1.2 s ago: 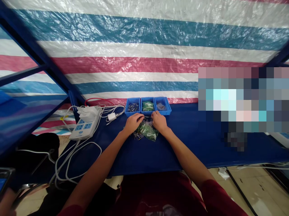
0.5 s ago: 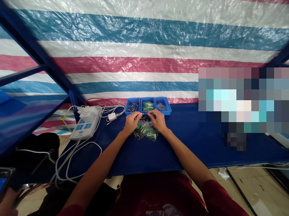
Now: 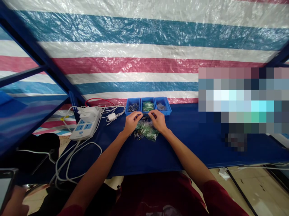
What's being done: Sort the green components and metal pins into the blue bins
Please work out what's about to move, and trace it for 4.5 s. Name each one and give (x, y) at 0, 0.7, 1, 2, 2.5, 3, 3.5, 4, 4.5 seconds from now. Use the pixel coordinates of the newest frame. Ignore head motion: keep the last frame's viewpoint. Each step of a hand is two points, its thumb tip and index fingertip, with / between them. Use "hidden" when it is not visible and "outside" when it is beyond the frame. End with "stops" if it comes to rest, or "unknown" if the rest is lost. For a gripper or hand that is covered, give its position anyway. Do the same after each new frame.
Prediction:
left hand: (143, 115)/(143, 116) (142, 115)/(143, 114) (139, 114)/(140, 114) (144, 117)/(143, 114) (143, 115)/(141, 115) (144, 115)/(143, 112) (144, 116)/(144, 115) (138, 111)/(138, 110) (143, 121)/(146, 122)

